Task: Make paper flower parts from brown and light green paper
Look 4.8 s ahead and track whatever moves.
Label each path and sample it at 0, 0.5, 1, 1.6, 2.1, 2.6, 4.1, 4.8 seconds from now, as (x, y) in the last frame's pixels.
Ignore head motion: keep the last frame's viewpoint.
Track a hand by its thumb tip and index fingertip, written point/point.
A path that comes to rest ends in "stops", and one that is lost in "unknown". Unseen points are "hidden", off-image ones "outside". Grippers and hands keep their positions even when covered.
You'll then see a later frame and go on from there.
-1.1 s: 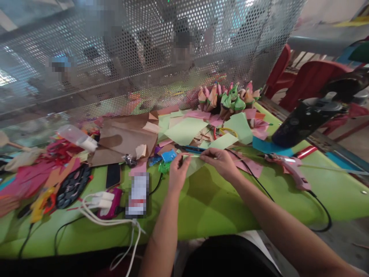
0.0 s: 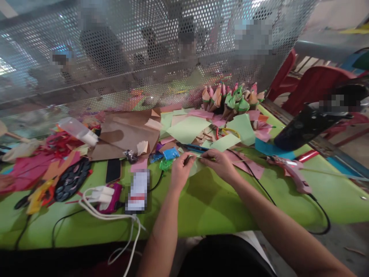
folded light green paper piece: (194, 162) (197, 157) (194, 156) (196, 155) (201, 156) (200, 157) (198, 152) (201, 157)
left hand: (196, 156)/(195, 158) (193, 156)/(189, 157) (197, 156)/(196, 160) (194, 157)/(198, 159) (199, 162)/(199, 167) (191, 154)/(185, 150) (194, 157)/(194, 159) (192, 155)/(192, 158)
right hand: (199, 158)/(201, 161) (202, 155)/(205, 157) (201, 156)/(204, 156) (201, 157)/(202, 155) (201, 156)/(205, 156) (208, 150)/(214, 152) (201, 158)/(203, 154) (202, 159)/(203, 154)

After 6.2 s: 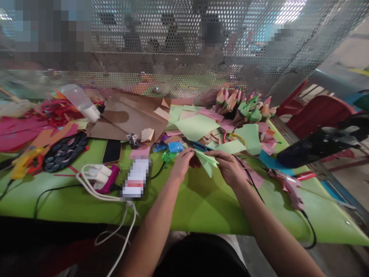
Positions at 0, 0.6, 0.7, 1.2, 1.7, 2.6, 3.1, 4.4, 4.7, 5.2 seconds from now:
folded light green paper piece: (206, 162) (208, 162) (207, 161) (206, 151) (206, 152) (210, 148) (211, 148) (211, 150) (204, 152) (204, 153)
left hand: (197, 152)/(196, 157) (202, 150)/(198, 158) (201, 149)/(198, 156) (198, 148)/(197, 152) (200, 151)/(199, 157) (205, 152)/(203, 161) (205, 153)/(204, 161) (202, 152)/(201, 155) (200, 152)/(198, 160) (201, 150)/(200, 157)
right hand: (211, 160)/(207, 155) (213, 160)/(206, 158) (212, 159)/(205, 157) (207, 158)/(209, 155) (215, 151)/(210, 150) (216, 150)/(216, 153) (225, 145)/(225, 150) (215, 152)/(218, 155) (210, 154)/(210, 156) (209, 155)/(211, 157)

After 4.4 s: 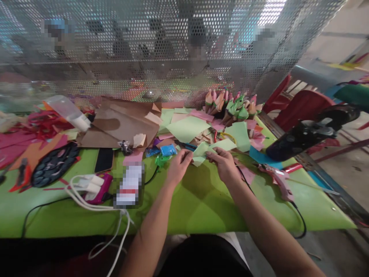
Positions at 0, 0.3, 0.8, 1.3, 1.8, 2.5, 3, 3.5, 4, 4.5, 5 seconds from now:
folded light green paper piece: (201, 152) (195, 154) (195, 155) (193, 159) (198, 153) (195, 152) (186, 149) (185, 148) (186, 148) (184, 149) (191, 153)
red and yellow scissors: (223, 137) (223, 137) (223, 137) (223, 137) (223, 137) (223, 137) (223, 137) (223, 137) (222, 137) (233, 147) (202, 154)
light green rectangular paper strip: (224, 145) (224, 145) (224, 145) (224, 145) (224, 145) (224, 145) (219, 145) (221, 156) (237, 170) stops
left hand: (193, 153)/(193, 157) (192, 154)/(190, 162) (192, 152)/(191, 159) (191, 151)/(199, 164) (194, 153)/(195, 157) (194, 152)/(193, 157) (183, 146)/(183, 149) (180, 145)/(181, 145) (183, 147)/(181, 147) (181, 146)/(180, 147) (185, 149)/(186, 150)
right hand: (205, 153)/(209, 155) (200, 155)/(202, 157) (200, 156)/(202, 158) (202, 157)/(203, 157) (202, 154)/(201, 154) (193, 158)/(198, 159) (230, 149)/(224, 143) (234, 155)/(224, 153) (222, 140)/(222, 132) (236, 162)/(228, 145) (191, 162)/(197, 149)

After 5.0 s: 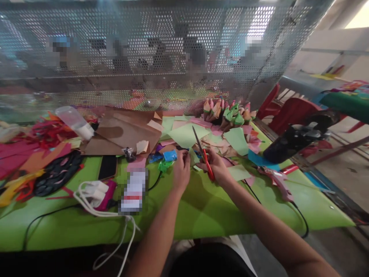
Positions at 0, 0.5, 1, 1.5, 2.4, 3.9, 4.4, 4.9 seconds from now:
folded light green paper piece: (194, 157) (196, 157) (186, 153) (181, 152) (183, 151) (185, 154) (188, 156) (189, 155)
red and yellow scissors: (205, 158) (209, 157) (206, 159) (204, 167) stops
left hand: (188, 154)/(189, 154) (193, 157)/(194, 161) (182, 152)/(183, 157) (176, 150)/(177, 157) (179, 153)/(180, 155) (180, 153)/(181, 158) (183, 153)/(184, 159) (185, 154)/(186, 161)
right hand: (195, 165)/(199, 153) (200, 164)/(205, 155) (198, 167)/(201, 155) (197, 173)/(196, 167) (197, 175)/(192, 171) (196, 174)/(195, 172) stops

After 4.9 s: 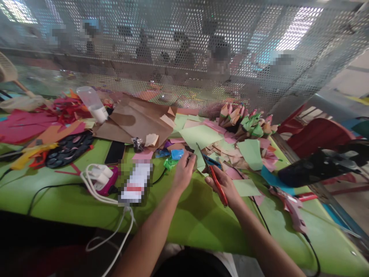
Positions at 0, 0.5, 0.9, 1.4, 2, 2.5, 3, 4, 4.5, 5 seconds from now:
folded light green paper piece: (199, 158) (199, 157) (199, 157) (207, 163) (214, 163) (215, 167) (213, 168) (195, 158) stops
red and yellow scissors: (212, 174) (218, 169) (236, 157) (232, 153) (241, 162) stops
light green square paper sheet: (201, 136) (201, 136) (201, 136) (201, 136) (201, 136) (201, 136) (201, 136) (203, 138) (225, 148) (218, 203)
left hand: (195, 155)/(194, 162) (195, 155)/(195, 160) (195, 155)/(195, 159) (203, 166)/(204, 163) (210, 164)/(207, 164) (209, 163)/(203, 165) (207, 164)/(203, 166) (192, 163)/(191, 153) (193, 159)/(189, 147) (181, 172)/(170, 155)
right hand: (203, 177)/(203, 176) (209, 170)/(209, 171) (236, 162)/(239, 149) (229, 158)/(226, 158) (220, 165)/(220, 166) (225, 163)/(223, 165) (221, 163)/(220, 165) (206, 143)/(207, 139) (240, 149)/(244, 143) (233, 199)/(220, 187)

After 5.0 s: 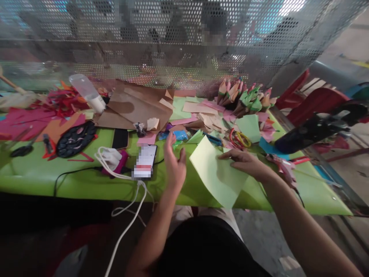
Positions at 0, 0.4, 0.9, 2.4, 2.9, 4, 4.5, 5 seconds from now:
red and yellow scissors: (236, 138) (236, 138) (236, 138) (236, 138) (236, 138) (234, 133) (250, 143) hidden
light green square paper sheet: (219, 172) (205, 172) (200, 176) (215, 178) (216, 157) (199, 157) stops
left hand: (184, 147)/(172, 132) (202, 196)/(206, 178) (206, 208)/(207, 187) (196, 190)/(205, 180) (187, 159)/(189, 150) (191, 157)/(189, 156) stops
right hand: (232, 166)/(220, 158) (222, 166)/(207, 160) (230, 193)/(220, 178) (230, 174)/(222, 161) (231, 160)/(224, 144) (235, 138)/(238, 131) (247, 148)/(240, 139) unknown

